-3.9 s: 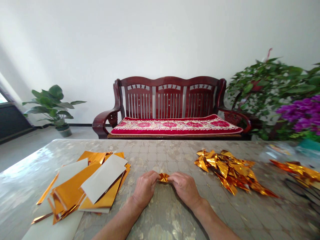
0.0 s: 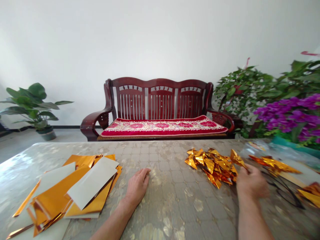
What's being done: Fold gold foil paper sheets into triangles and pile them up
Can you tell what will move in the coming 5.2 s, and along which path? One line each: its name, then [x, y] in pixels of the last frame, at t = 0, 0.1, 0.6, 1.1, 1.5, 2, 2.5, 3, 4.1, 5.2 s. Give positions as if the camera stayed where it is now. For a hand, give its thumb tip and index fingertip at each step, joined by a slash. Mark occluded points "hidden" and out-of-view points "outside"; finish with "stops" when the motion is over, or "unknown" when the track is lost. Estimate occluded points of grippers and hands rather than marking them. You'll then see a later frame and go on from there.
gold foil sheet with white back: [94, 181] [94, 181] [94, 181] [94, 181] [93, 179] [94, 179] [95, 179] [96, 180] [154, 173] [159, 171]
left hand: [147, 176]/[150, 173] [147, 176]/[150, 174] [147, 176]/[151, 174] [132, 170]/[134, 161] [111, 182]/[107, 172] [109, 180]/[104, 176] [107, 178]/[106, 181] [106, 180]/[106, 181] [151, 186]/[157, 178] [154, 183]/[154, 188]
right hand: [242, 167]/[245, 165] [239, 167]/[241, 164] [210, 159]/[202, 154] [180, 171]/[173, 171] [179, 170]/[173, 171] [179, 170]/[173, 171] [180, 171]/[173, 171] [180, 171]/[174, 171] [167, 179]/[166, 181] [165, 182]/[166, 185]

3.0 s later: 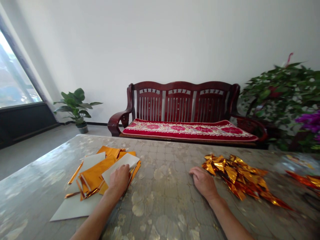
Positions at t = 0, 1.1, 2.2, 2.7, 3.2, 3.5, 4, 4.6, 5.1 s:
gold foil sheet with white back: [121, 169] [171, 171] [175, 170] stops
left hand: [128, 171]/[128, 172] [166, 183]/[173, 177] [170, 181]/[170, 186] [168, 177]/[165, 182] [168, 176]/[164, 180] [168, 175]/[164, 179] stops
right hand: [196, 174]/[189, 174] [183, 179]/[181, 181] [180, 181]/[181, 185] [183, 179]/[183, 184] [183, 178]/[184, 183] stops

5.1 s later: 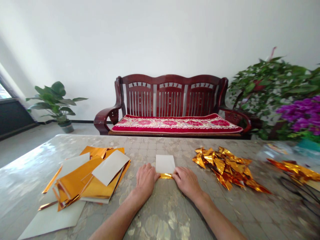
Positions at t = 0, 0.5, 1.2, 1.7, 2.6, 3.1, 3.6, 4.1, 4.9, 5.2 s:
gold foil sheet with white back: [166, 167] [165, 167] [166, 166] [166, 165] [166, 165] [155, 168] [158, 171] [163, 179] [169, 166] [166, 167]
left hand: [158, 172]/[154, 175] [158, 172]/[154, 174] [166, 184]/[166, 182] [165, 188]/[168, 179] [159, 183]/[162, 180] [163, 184]/[162, 186] [167, 188]/[168, 190] [163, 175]/[166, 163] [162, 177]/[165, 175] [163, 176]/[162, 180]
right hand: [174, 173]/[175, 177] [174, 173]/[175, 176] [174, 173]/[175, 176] [176, 172]/[175, 174] [176, 173]/[175, 170] [177, 169]/[177, 170] [175, 171]/[173, 168] [170, 173]/[167, 167] [169, 175]/[168, 178] [170, 176]/[169, 178]

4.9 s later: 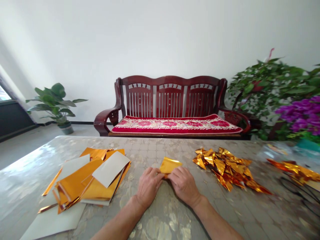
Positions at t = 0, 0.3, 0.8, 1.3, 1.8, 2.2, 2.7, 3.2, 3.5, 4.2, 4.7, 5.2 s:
gold foil sheet with white back: [170, 167] [167, 168] [165, 169] [164, 169] [164, 169] [164, 169] [164, 169] [164, 169] [164, 168] [162, 164] stops
left hand: [162, 178]/[165, 176] [163, 178]/[162, 182] [158, 174]/[158, 181] [157, 175]/[155, 180] [156, 175]/[154, 179] [157, 176]/[154, 179] [157, 176]/[154, 179] [157, 176]/[157, 173] [164, 181]/[168, 180] [161, 181]/[164, 176] [155, 181]/[160, 176] [153, 180]/[159, 173]
right hand: [169, 177]/[168, 179] [171, 177]/[169, 179] [174, 174]/[171, 176] [175, 174]/[172, 175] [174, 174]/[172, 176] [174, 174]/[172, 175] [174, 174]/[172, 175] [174, 174]/[172, 174] [174, 173]/[172, 172] [165, 186]/[162, 171] [167, 185]/[166, 169] [169, 181]/[168, 167]

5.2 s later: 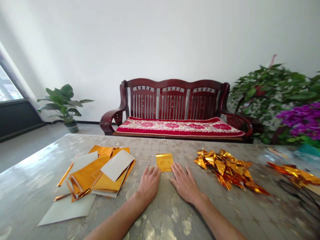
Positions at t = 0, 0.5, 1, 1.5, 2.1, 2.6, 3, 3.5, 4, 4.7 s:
gold foil sheet with white back: [165, 163] [163, 169] [156, 178] [155, 180] [165, 173] [164, 173] [162, 173] stops
left hand: [157, 177]/[162, 171] [156, 187]/[159, 186] [164, 199]/[167, 196] [165, 200]/[172, 198] [156, 182]/[160, 173] [158, 180]/[159, 182] [158, 180]/[159, 184] [160, 182]/[160, 186] [157, 179]/[155, 184] [157, 178]/[153, 183]
right hand: [172, 179]/[170, 166] [173, 179]/[169, 170] [175, 176]/[174, 172] [170, 182]/[169, 183] [173, 179]/[171, 182] [170, 181]/[170, 184] [167, 184]/[165, 182] [168, 182]/[169, 185] [172, 179]/[172, 184] [171, 178]/[173, 183]

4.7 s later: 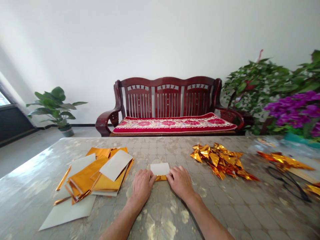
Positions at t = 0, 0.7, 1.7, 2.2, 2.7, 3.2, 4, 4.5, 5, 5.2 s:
left hand: [155, 175]/[152, 180] [154, 175]/[153, 180] [154, 180]/[156, 172] [153, 179]/[157, 173] [154, 179]/[158, 174] [155, 181]/[158, 169] [157, 176]/[158, 179] [158, 178]/[158, 183] [157, 177]/[158, 177] [156, 176]/[157, 177]
right hand: [169, 174]/[171, 178] [169, 174]/[171, 178] [171, 178]/[167, 169] [168, 177]/[165, 175] [167, 176]/[165, 176] [169, 173]/[166, 175] [166, 178]/[165, 178] [167, 176]/[167, 180] stops

